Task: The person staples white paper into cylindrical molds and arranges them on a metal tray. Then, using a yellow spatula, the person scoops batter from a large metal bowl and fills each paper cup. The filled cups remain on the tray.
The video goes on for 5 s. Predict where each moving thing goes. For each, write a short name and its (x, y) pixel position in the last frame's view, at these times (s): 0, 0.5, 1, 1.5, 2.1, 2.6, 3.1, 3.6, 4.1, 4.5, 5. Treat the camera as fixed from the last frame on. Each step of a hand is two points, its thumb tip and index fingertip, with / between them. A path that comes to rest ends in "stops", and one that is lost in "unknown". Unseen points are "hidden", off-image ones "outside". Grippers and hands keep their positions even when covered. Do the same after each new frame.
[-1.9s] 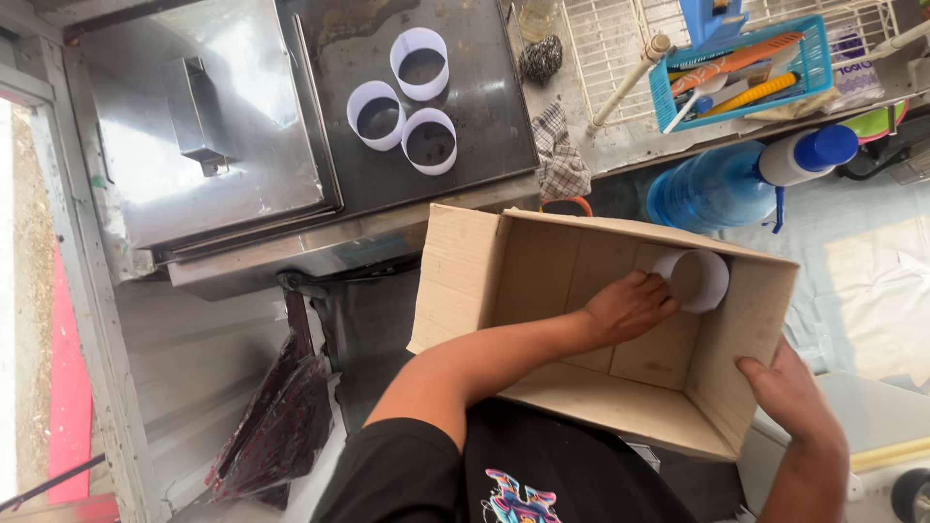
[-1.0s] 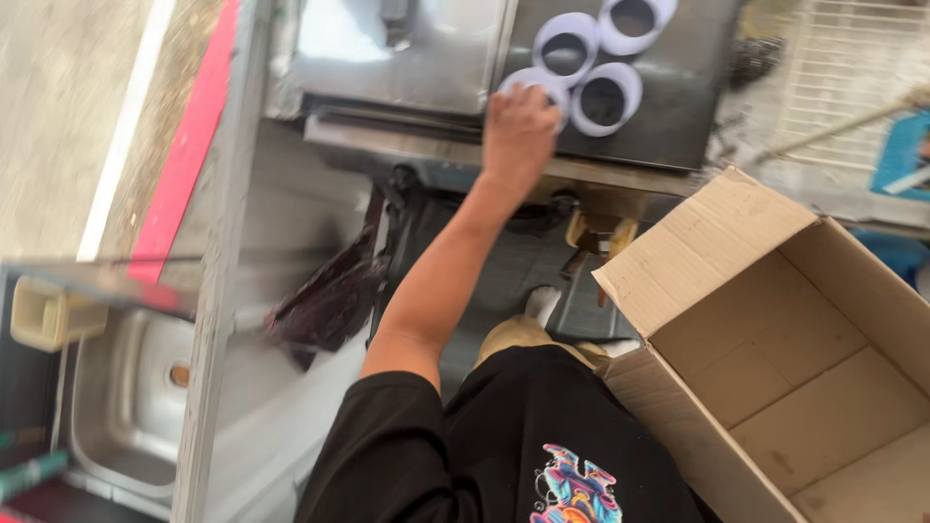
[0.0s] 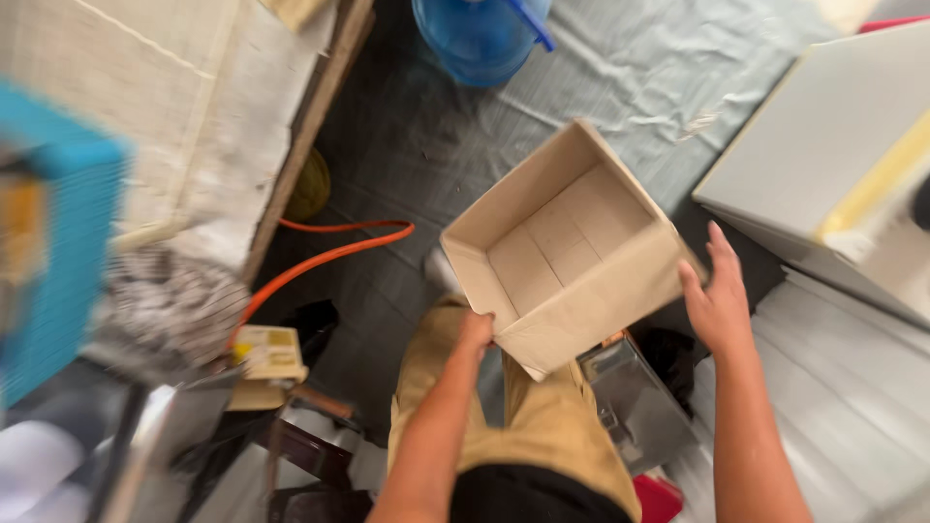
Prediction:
cardboard box: (567, 247) (475, 116) (423, 114) (478, 104) (567, 7) stops
left hand: (494, 310)/(492, 306) (500, 203)/(496, 202) (471, 193)/(463, 196) (445, 180)/(437, 188) (612, 262)/(601, 246) unknown
right hand: (686, 267)/(718, 227) (657, 332)/(662, 316) (653, 347)/(661, 323) (661, 336)/(669, 311) (716, 309)/(715, 298) outside unknown

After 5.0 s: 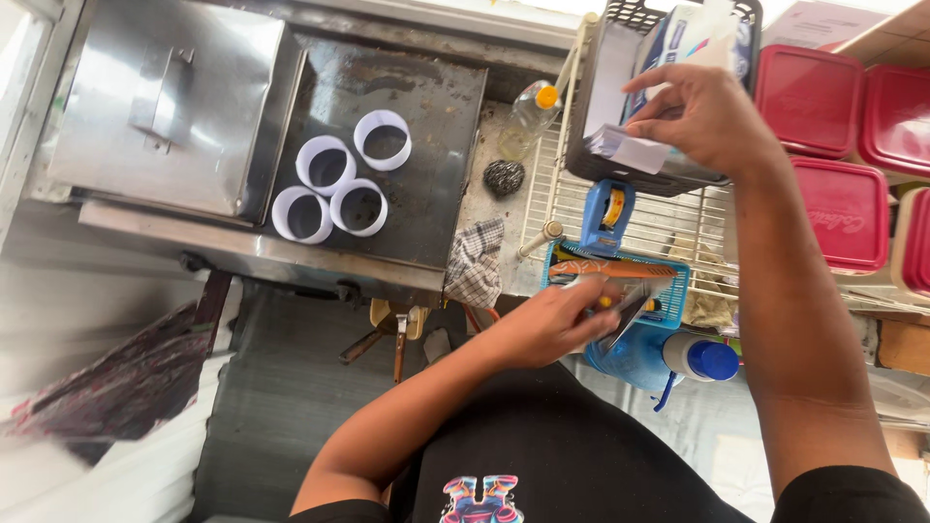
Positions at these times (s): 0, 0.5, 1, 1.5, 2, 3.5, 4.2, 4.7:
blue and metal stapler: (625, 309) (530, 400) (495, 364) (425, 275) (390, 362) (179, 391) (169, 469) (289, 352)
white paper strip mold: hidden hidden (611, 137) (695, 33) (445, 259) (227, 337) (224, 388) (341, 313)
left hand: (611, 322)/(618, 303) (522, 429)/(542, 392) (483, 387)/(490, 357) (467, 270)/(456, 262) (441, 338)/(430, 322) (210, 363)/(217, 367) (194, 434)/(216, 430) (311, 330)/(316, 340)
right hand: (634, 129)/(626, 92) (630, 124)/(621, 105) (632, 127)/(621, 108) (734, 58)/(740, 35) (544, 310)/(540, 289) (371, 334)/(379, 327) (349, 293)/(338, 302) (391, 267)/(379, 287)

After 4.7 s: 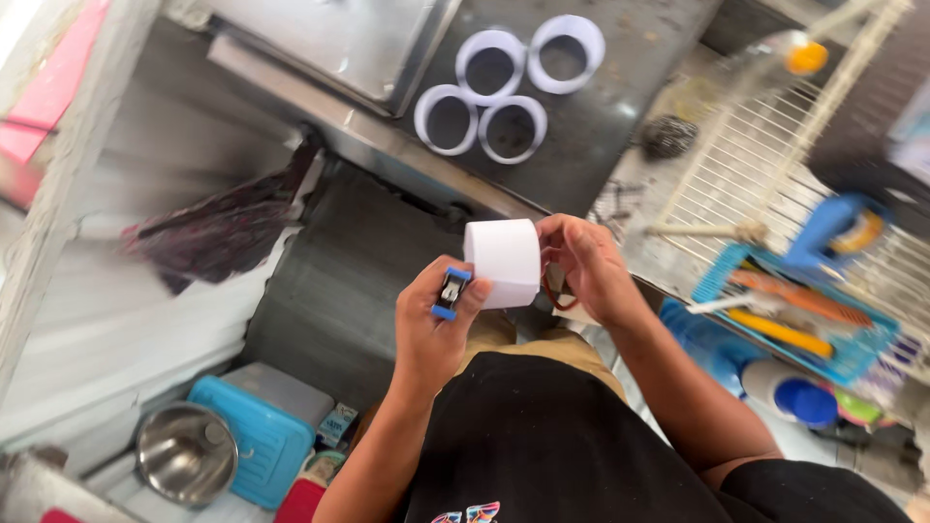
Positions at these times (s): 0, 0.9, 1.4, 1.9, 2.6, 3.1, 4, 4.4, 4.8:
blue and metal stapler: (452, 293) (585, 283) (584, 280) (577, 282) (576, 304) (579, 309) (508, 250) (525, 243) (590, 240)
white paper strip mold: (503, 263) (639, 261) (636, 259) (632, 260) (639, 266) (616, 266) (598, 167) (570, 145) (570, 145)
left hand: (487, 279)/(478, 288) (637, 280)/(620, 280) (631, 281)/(612, 283) (622, 284)/(613, 284) (603, 348)/(604, 268) (608, 336)/(602, 295) (530, 256)/(510, 236) (550, 254)/(528, 234) (610, 258)/(610, 223)
right hand: (564, 228)/(534, 243) (685, 281)/(663, 289) (658, 295)/(654, 277) (652, 297)/(650, 281) (654, 304)/(657, 290) (636, 314)/(641, 300) (584, 193)/(589, 179) (838, 215)/(875, 191) outside

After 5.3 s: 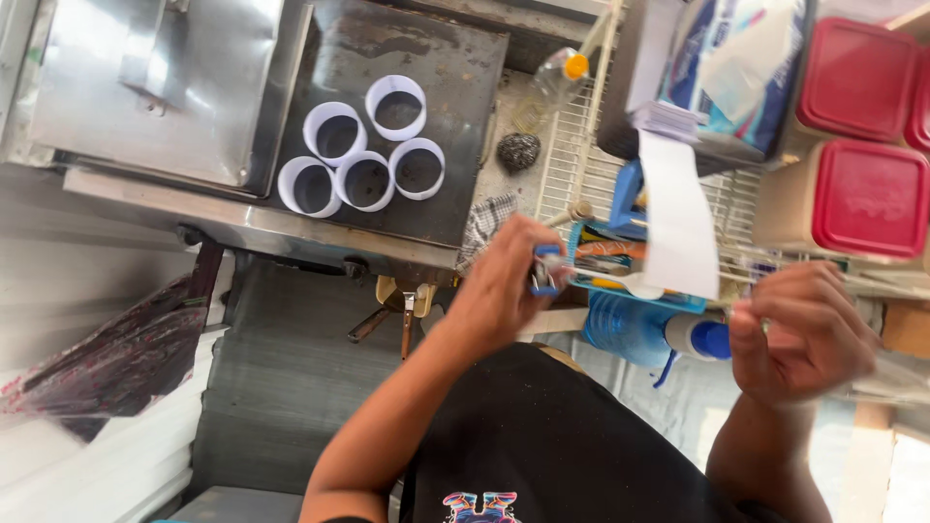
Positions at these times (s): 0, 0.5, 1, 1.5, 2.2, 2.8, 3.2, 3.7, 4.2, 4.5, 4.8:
blue and metal stapler: (546, 272) (611, 430) (405, 339) (402, 322) (404, 324) (421, 325) (424, 326) (434, 320) (429, 331) (438, 342) (436, 343)
white paper strip mold: (677, 215) (672, 290) (499, 352) (453, 317) (456, 306) (476, 309) stops
left hand: (571, 272)/(563, 242) (629, 409)/(668, 403) (455, 323)/(456, 318) (445, 326)/(438, 304) (448, 321)/(438, 322) (468, 323)/(456, 324) (470, 322)/(459, 324) (463, 330)/(446, 302) (436, 350)/(439, 304) (457, 369)/(440, 334) (457, 366)/(437, 335)
right hand: (729, 303)/(744, 299) (717, 255)/(655, 239) (505, 324)/(515, 310) (452, 313)/(452, 304) (494, 295)/(484, 297) (503, 305)/(497, 311) (503, 305)/(499, 310) (501, 315)/(498, 302) (502, 316)/(497, 304) (500, 323)/(500, 316) (501, 326)/(498, 318)

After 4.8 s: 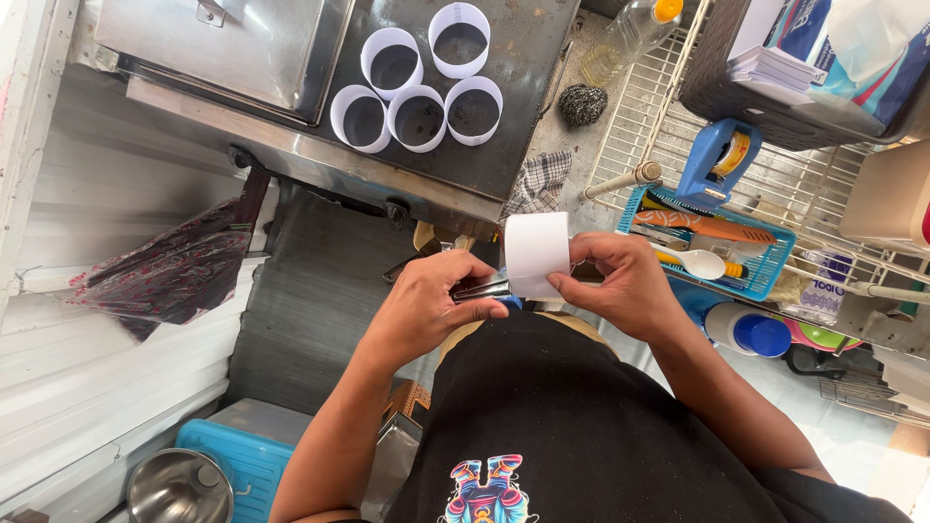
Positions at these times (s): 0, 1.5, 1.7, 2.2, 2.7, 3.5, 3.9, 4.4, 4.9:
blue and metal stapler: (487, 289) (498, 280) (493, 261) (421, 242) (401, 226) (479, 255) (514, 316) (450, 365) (385, 343)
white paper strip mold: (536, 254) (515, 250) (501, 240) (539, 46) (512, 55) stops
white paper strip mold: hidden hidden hidden hidden hidden (774, 67) (661, 124) (476, 273) (440, 247)
left hand: (508, 315)/(487, 282) (519, 294)/(511, 274) (504, 262)/(506, 256) (419, 242)/(423, 253) (399, 233)/(415, 236) (496, 266)/(491, 261) (568, 298)/(544, 257) (484, 342)/(487, 319) (433, 325)/(420, 308)
right hand: (554, 283)/(552, 274) (542, 282)/(545, 273) (527, 283)/(531, 249) (523, 70)/(520, 59) (512, 96)/(513, 67) (805, 66)/(814, 38) (690, 226)/(702, 212) (537, 270)/(496, 289) (456, 201)/(444, 188)

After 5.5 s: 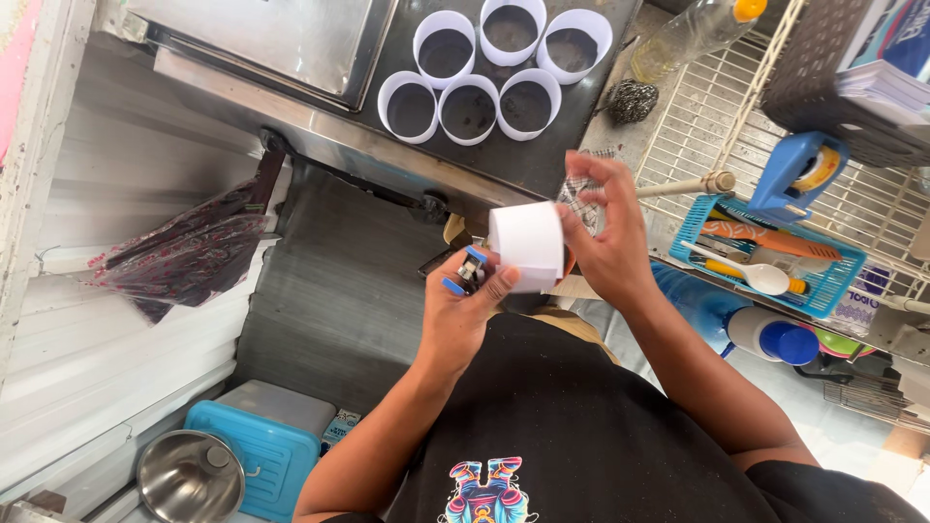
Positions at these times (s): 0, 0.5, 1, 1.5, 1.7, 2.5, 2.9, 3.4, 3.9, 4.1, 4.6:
blue and metal stapler: (466, 273) (478, 263) (487, 264) (505, 262) (509, 282) (504, 282) (507, 282) (476, 246) (394, 255) (404, 252) (464, 237)
white paper strip mold: (526, 245) (542, 240) (549, 244) (561, 234) (561, 234) (540, 247) (534, 251) (507, 230) outside outside outside
left hand: (513, 270)/(508, 273) (526, 261)/(519, 256) (534, 263)/(528, 258) (521, 283)/(504, 245) (533, 307)/(510, 264) (529, 296)/(505, 270) (534, 300)/(518, 269) (493, 250)/(485, 248) (410, 253)/(403, 255) (419, 256)/(410, 257) (477, 239)/(482, 225)
right hand: (563, 210)/(574, 174) (567, 244)/(554, 249) (571, 245)/(558, 250) (572, 252)/(566, 238) (571, 257)/(565, 243) (558, 276)/(554, 266) (561, 272)/(558, 266) (538, 254)/(536, 225) outside outside (889, 91)/(911, 60)

